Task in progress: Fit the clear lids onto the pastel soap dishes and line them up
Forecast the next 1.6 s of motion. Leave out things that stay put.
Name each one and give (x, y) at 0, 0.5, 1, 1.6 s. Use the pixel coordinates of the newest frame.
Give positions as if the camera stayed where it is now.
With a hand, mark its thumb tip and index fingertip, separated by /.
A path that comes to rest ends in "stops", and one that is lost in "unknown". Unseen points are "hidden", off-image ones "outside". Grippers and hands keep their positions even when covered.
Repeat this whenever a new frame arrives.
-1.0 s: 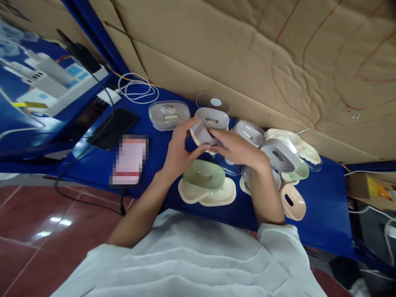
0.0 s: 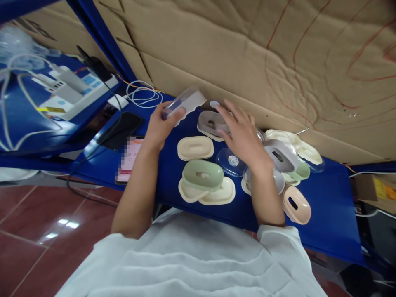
grey slotted soap dish: (188, 115) (212, 107) (209, 106) (233, 110)
clear lid: (187, 108) (210, 100) (202, 98) (197, 96)
cream soap dish tray: hidden (209, 123) (252, 107) hidden
right hand: (223, 130)/(214, 109) (221, 125)/(205, 106) (262, 115)/(257, 108) (237, 114)/(237, 117)

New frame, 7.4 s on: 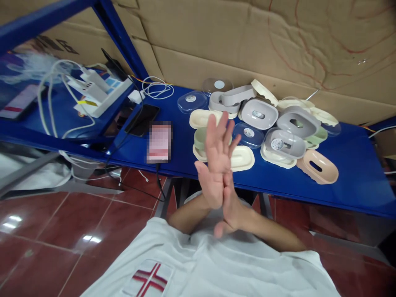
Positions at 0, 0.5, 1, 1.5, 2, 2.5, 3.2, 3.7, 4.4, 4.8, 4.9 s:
green slotted soap dish: (202, 139) (202, 139) (202, 139) (202, 139) (206, 136) (234, 155) (227, 167) (225, 171) (225, 167) (244, 175) (328, 161)
cream soap dish tray: (239, 158) (239, 158) (239, 158) (234, 158) (225, 165) (234, 169) hidden hidden hidden hidden hidden
cream soap dish tray: (200, 153) (200, 153) (200, 153) (200, 153) (198, 150) (199, 143) stops
clear lid: (249, 134) (249, 134) (249, 134) (249, 134) (249, 134) (249, 134) (239, 143) (237, 145) (227, 163) (246, 171) (335, 157)
left hand: (218, 164)/(221, 118) (242, 186)/(259, 155) (227, 153)/(229, 133) (225, 167)/(232, 165) (203, 163)/(205, 158) (225, 174)/(228, 164) (215, 180)/(220, 174) (214, 184)/(218, 178) (219, 181)/(218, 157) (218, 185)/(219, 159) (217, 179)/(222, 166)
right hand: (202, 238)/(206, 185) (333, 156)/(313, 115) (265, 151)/(277, 126) (246, 160)/(236, 152) (216, 154)/(211, 141) (251, 173)/(242, 164) (242, 159)/(235, 147) (242, 158)/(239, 143) (233, 180)/(228, 170) (251, 188)/(257, 172) (302, 178)/(350, 165)

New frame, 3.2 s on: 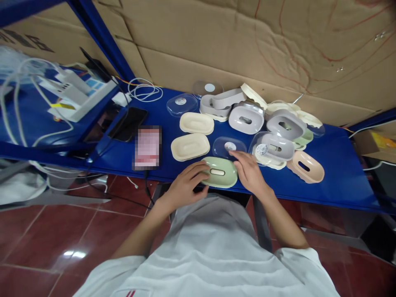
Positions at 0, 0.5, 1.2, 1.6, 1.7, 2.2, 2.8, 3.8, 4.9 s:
grey slotted soap dish: (246, 119) (246, 119) (246, 119) (246, 119) (246, 119) (246, 119) (217, 159) (212, 162) (209, 171)
green slotted soap dish: (218, 172) (216, 176) (217, 172) (236, 179) (314, 162) (339, 171) stops
cream soap dish tray: (190, 147) (190, 147) (190, 147) (190, 147) (190, 147) (202, 153) (220, 175) hidden hidden
clear lid: (229, 148) (228, 149) (218, 167) (238, 175) (320, 158) (345, 169) stops
clear lid: (263, 148) (263, 148) (263, 148) (263, 148) (263, 148) (263, 148) (263, 148) (263, 148) (211, 167)
left hand: (207, 184)/(212, 179) (206, 189)/(210, 183) (212, 185)/(210, 161) (211, 190)/(211, 164) (209, 184)/(214, 170) (200, 171)/(207, 165) (206, 178)/(213, 165) (203, 176)/(207, 168) (205, 180)/(202, 161)
right hand: (233, 162)/(227, 150) (234, 161)/(231, 146) (226, 184)/(220, 174) (244, 191)/(248, 175) (291, 178)/(333, 165) (327, 169)/(339, 155) (235, 174)/(225, 166) (219, 178)/(213, 169) (221, 186)/(213, 172)

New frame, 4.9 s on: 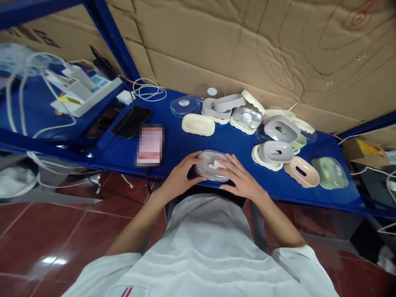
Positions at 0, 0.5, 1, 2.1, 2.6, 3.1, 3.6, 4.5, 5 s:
grey slotted soap dish: (213, 167) (214, 167) (213, 168) (333, 145) (330, 148) stops
clear lid: (215, 163) (216, 164) (216, 165) (335, 141) (333, 146) stops
grey slotted soap dish: (276, 152) (276, 152) (276, 152) (276, 152) (277, 152) (228, 164) (220, 167) (216, 169) (213, 169)
cream soap dish tray: (265, 163) (265, 163) (265, 163) (265, 163) (260, 157) (216, 176) hidden hidden hidden
clear lid: hidden hidden hidden hidden (265, 136) (265, 136) (265, 136) (237, 158) (213, 166)
left hand: (206, 178)/(203, 160) (206, 180)/(201, 162) (206, 180)/(203, 161) (203, 173)/(207, 165) (204, 172)/(208, 167) (210, 180)/(211, 164) (208, 179)/(210, 170) (207, 181)/(208, 161) (206, 182)/(206, 156)
right hand: (221, 184)/(214, 170) (222, 181)/(213, 169) (219, 184)/(213, 167) (328, 133)/(338, 139) (271, 168)/(272, 157) (223, 179)/(219, 170) (267, 169)/(267, 157) (241, 175)/(242, 157) (218, 186)/(211, 174)

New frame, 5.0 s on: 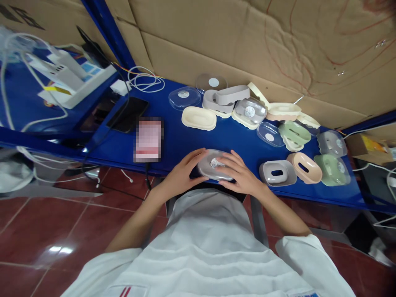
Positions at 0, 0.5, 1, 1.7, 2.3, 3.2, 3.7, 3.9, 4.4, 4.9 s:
cream soap dish tray: (199, 118) (199, 118) (199, 118) (199, 118) (199, 118) (199, 118) (201, 119) (210, 137) (216, 159) (218, 160)
grey slotted soap dish: (216, 166) (216, 164) (219, 163) (319, 149) hidden (310, 166) stops
grey slotted soap dish: (277, 172) (277, 172) (277, 172) (277, 172) (272, 162) (232, 151) (234, 149) (245, 144) (239, 146) (237, 148)
peach slotted soap dish: (304, 167) (304, 167) (304, 167) (304, 167) (304, 167) (282, 156) (279, 159) stops
clear lid: (216, 163) (217, 160) (219, 160) (331, 151) hidden (315, 162) stops
left hand: (208, 179)/(208, 152) (208, 176)/(207, 153) (209, 175)/(207, 149) (219, 175)/(225, 165) (266, 192)/(270, 179) (223, 164)/(215, 162) (207, 134)/(203, 124) (208, 153)/(209, 146) (164, 154)/(153, 136) (212, 170)/(218, 153)
right hand: (220, 182)/(213, 171) (219, 179)/(213, 165) (221, 177)/(217, 160) (319, 165)/(343, 151) unknown

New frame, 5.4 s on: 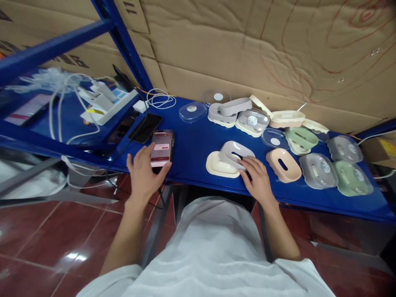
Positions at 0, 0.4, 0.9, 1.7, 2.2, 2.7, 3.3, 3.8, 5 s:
grey slotted soap dish: (237, 155) (236, 155) (234, 156) (226, 165) (223, 173) (229, 167) (229, 164) (221, 163) (227, 172)
peach slotted soap dish: (283, 165) (283, 165) (283, 165) (280, 163) (226, 163) (232, 157) (229, 154) (226, 152) (230, 141)
clear lid: (274, 139) (274, 139) (274, 139) (274, 139) (274, 139) (274, 139) (274, 139) (274, 139) (273, 155)
left hand: (170, 162)/(157, 145) (171, 161)/(157, 141) (217, 174)/(223, 157) (217, 177)/(218, 172) (216, 176)/(218, 157) (218, 176)/(220, 156) (216, 176)/(219, 158) (215, 173)/(217, 164) (218, 184)/(222, 176)
right hand: (242, 172)/(238, 161) (241, 171)/(238, 161) (240, 173)/(236, 163) (274, 172)/(276, 161) (224, 181)/(218, 169) (238, 166)/(232, 162) (245, 151)/(239, 157) (228, 162)/(226, 156) (289, 154)/(288, 146)

